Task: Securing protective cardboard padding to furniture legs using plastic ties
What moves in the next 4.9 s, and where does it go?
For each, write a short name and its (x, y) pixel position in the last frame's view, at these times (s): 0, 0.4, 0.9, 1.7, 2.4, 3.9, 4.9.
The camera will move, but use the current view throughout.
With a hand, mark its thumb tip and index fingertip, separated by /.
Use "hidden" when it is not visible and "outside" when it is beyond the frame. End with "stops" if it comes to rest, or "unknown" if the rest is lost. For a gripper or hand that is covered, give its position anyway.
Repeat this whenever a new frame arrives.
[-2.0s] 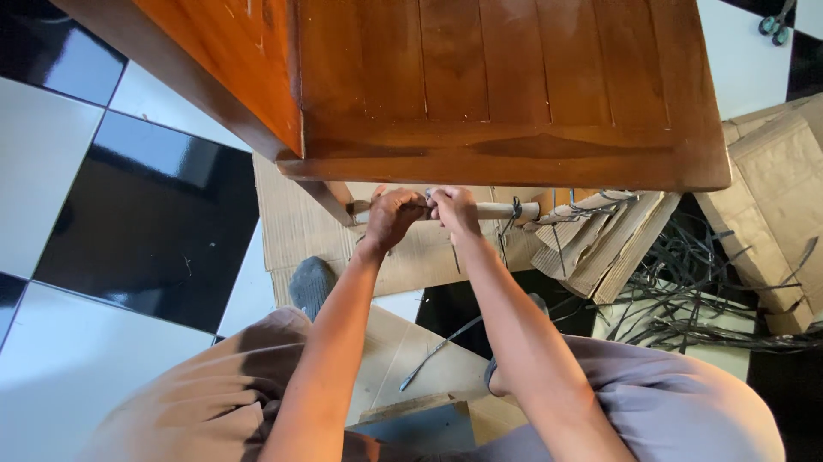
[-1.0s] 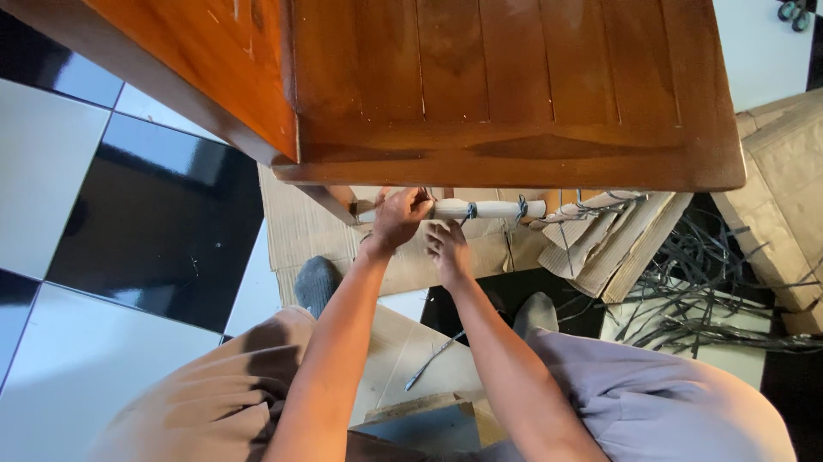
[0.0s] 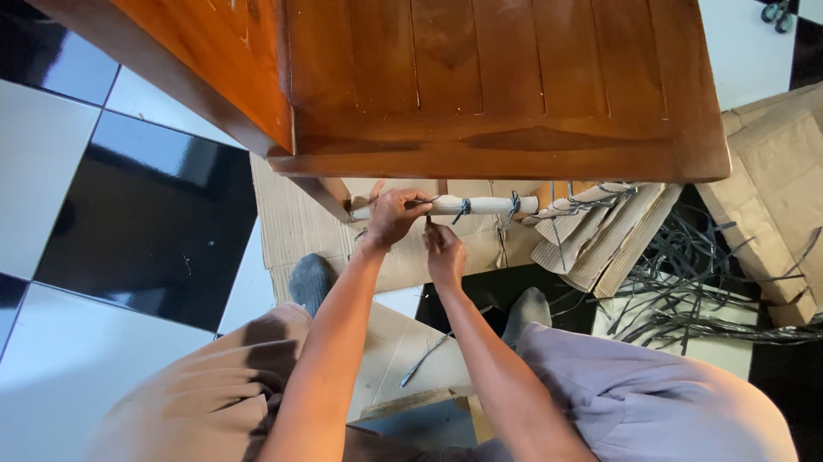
left hand: (433, 206)/(432, 205) (427, 208)/(435, 207) (423, 211)/(431, 209) (426, 207)/(431, 206) (422, 217)/(422, 211) (412, 188)/(410, 195) (421, 195)/(417, 204)
right hand: (429, 235)/(426, 226) (425, 234)/(422, 221) (430, 223)/(421, 216) (435, 214)/(430, 212) (428, 214)/(428, 214) (430, 223)/(427, 222) (423, 211)/(422, 209)

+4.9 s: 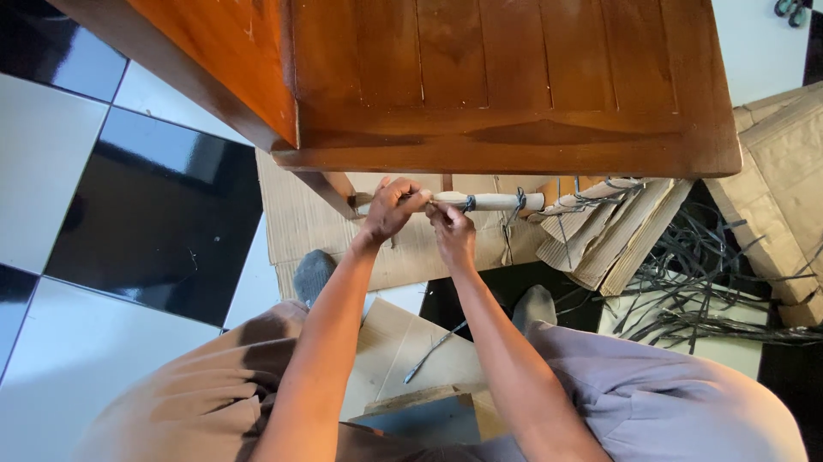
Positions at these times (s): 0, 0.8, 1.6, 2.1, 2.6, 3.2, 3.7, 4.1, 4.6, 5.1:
left hand: (427, 193)/(422, 201) (427, 207)/(427, 202) (427, 207)/(428, 204) (425, 204)/(428, 200) (430, 203)/(429, 203) (427, 195)/(422, 199) (423, 186)/(417, 190) (425, 186)/(415, 191) (423, 201)/(416, 183) (461, 278)/(458, 274)
right hand: (428, 209)/(427, 206) (437, 205)/(441, 203) (434, 212)/(430, 206) (431, 213)/(429, 210) (428, 210)/(427, 208) (428, 213)/(429, 215) (427, 223)/(429, 226) (427, 230)/(430, 232) (457, 271)/(459, 272) (478, 287)/(476, 283)

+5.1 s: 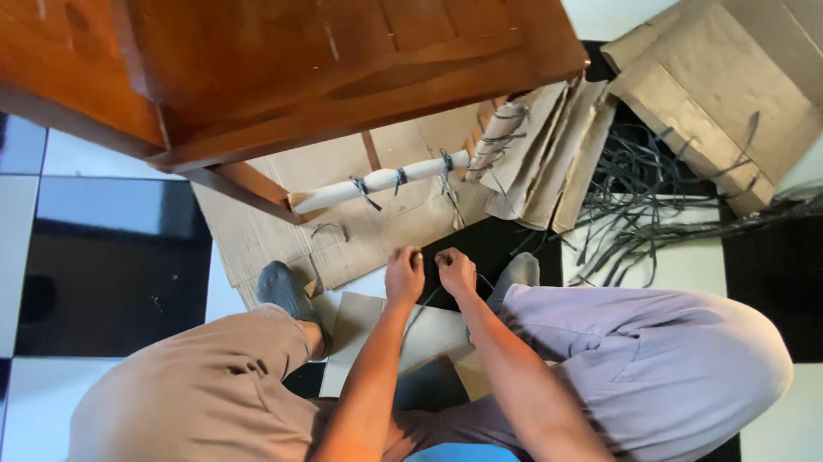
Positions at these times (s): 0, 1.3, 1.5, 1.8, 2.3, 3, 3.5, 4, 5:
black plastic tie: (530, 239) (529, 252) (525, 250) (426, 270) (408, 245) (395, 221) (351, 220) (345, 231) (315, 210)
left hand: (422, 254)/(418, 251) (430, 266)/(431, 265) (426, 263)/(425, 263) (419, 249)/(419, 259) (409, 253)/(413, 259) (365, 242)/(365, 237) (325, 189)/(327, 174) (341, 187)/(335, 185) (324, 190)/(325, 190)
right hand: (441, 259)/(440, 256) (498, 246)/(506, 241) (494, 248)/(490, 247) (424, 279)/(415, 272) (419, 259)/(417, 258) (407, 232)/(407, 238) (368, 220)/(366, 216) (353, 215)/(346, 209) (348, 229)/(345, 225)

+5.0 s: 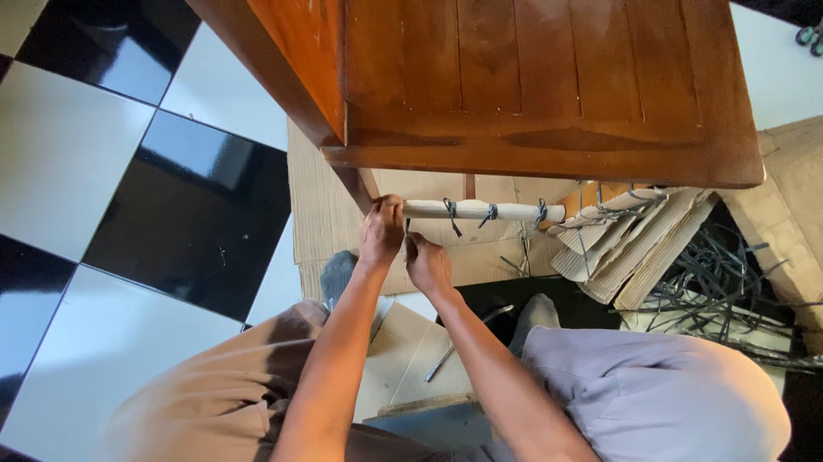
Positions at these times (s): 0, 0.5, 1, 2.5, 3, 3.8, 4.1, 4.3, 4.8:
black plastic tie: (408, 226) (410, 203) (413, 204) (409, 229) (408, 218) (409, 215) stops
left hand: (401, 204)/(401, 205) (407, 214)/(408, 216) (407, 220)/(409, 208) (409, 213)/(412, 205) (405, 228)/(407, 222) (400, 232)/(400, 224) (408, 213)/(409, 208) (404, 212)/(402, 204) (407, 213)/(409, 216)
right hand: (412, 246)/(409, 241) (412, 194)/(412, 202) (418, 170)/(414, 185) (410, 239)/(406, 244) (417, 245)/(410, 244) (409, 219)/(409, 218) (411, 222)/(408, 222) stops

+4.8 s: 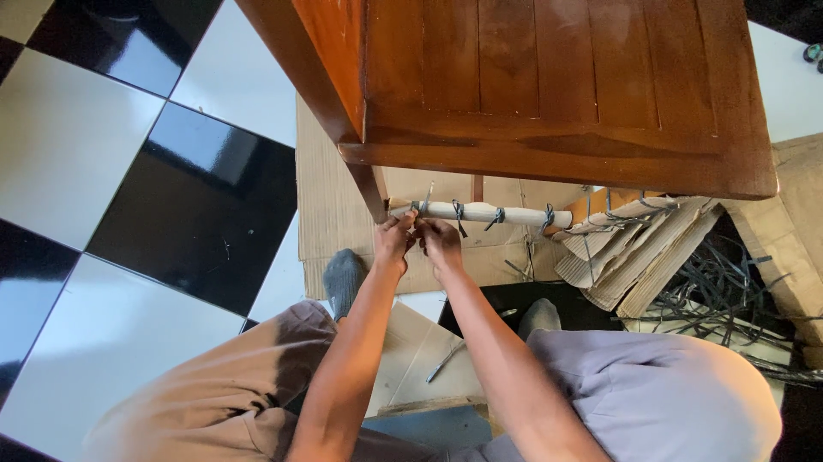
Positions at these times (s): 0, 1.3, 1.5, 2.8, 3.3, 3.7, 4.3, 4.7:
black plastic tie: (419, 210) (414, 209) (419, 213) (421, 199) stops
left hand: (412, 213)/(414, 216) (407, 196)/(411, 198) (409, 188)/(414, 189) (415, 208)/(422, 203) (413, 209)/(415, 205) (414, 209)/(408, 210) (408, 211)/(409, 209) (406, 203)/(409, 200)
right hand: (420, 221)/(417, 224) (424, 232)/(419, 229) (422, 239)/(419, 234) (422, 213)/(418, 211) (418, 207)/(421, 208) (418, 215)/(419, 209) (418, 218)/(416, 213) (413, 218)/(416, 216)

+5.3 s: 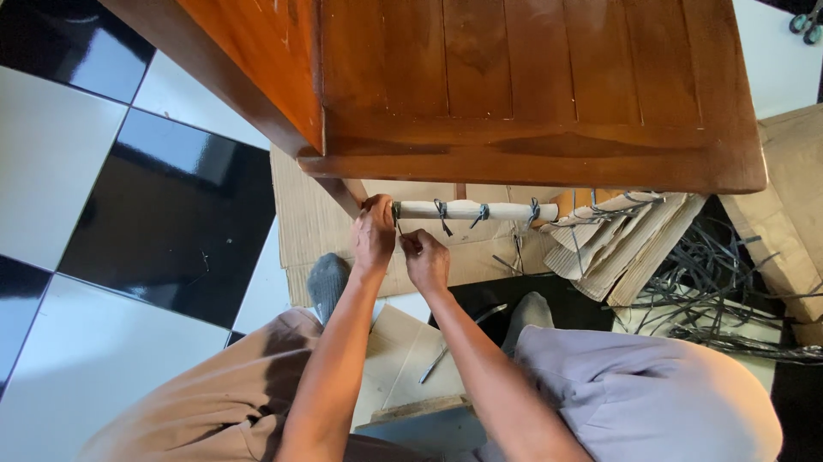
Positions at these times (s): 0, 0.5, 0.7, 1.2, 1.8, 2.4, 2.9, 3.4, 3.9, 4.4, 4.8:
wooden chair: (476, 89) (476, 89) (476, 89) (476, 89) (476, 72) (458, 57) outside outside (415, 18) (408, 46) (372, 45)
left hand: (388, 203)/(393, 205) (389, 207)/(393, 204) (384, 219)/(388, 197) (334, 209)/(343, 208) (292, 163)/(306, 120) (279, 146)/(301, 105) (265, 72)/(270, 39) (287, 95)/(326, 61) (335, 178)/(355, 140) (416, 205)/(396, 174) (470, 260)/(447, 248)
right hand: (401, 240)/(405, 241) (415, 251)/(413, 250) (422, 261)/(427, 257) (451, 232)/(442, 227) (570, 191)/(611, 183) (549, 158)/(639, 180) (506, 47)/(614, 75) (552, 20)/(659, 20) (575, 32)/outside (602, 33)/(635, 1) (543, 118)/(532, 121)

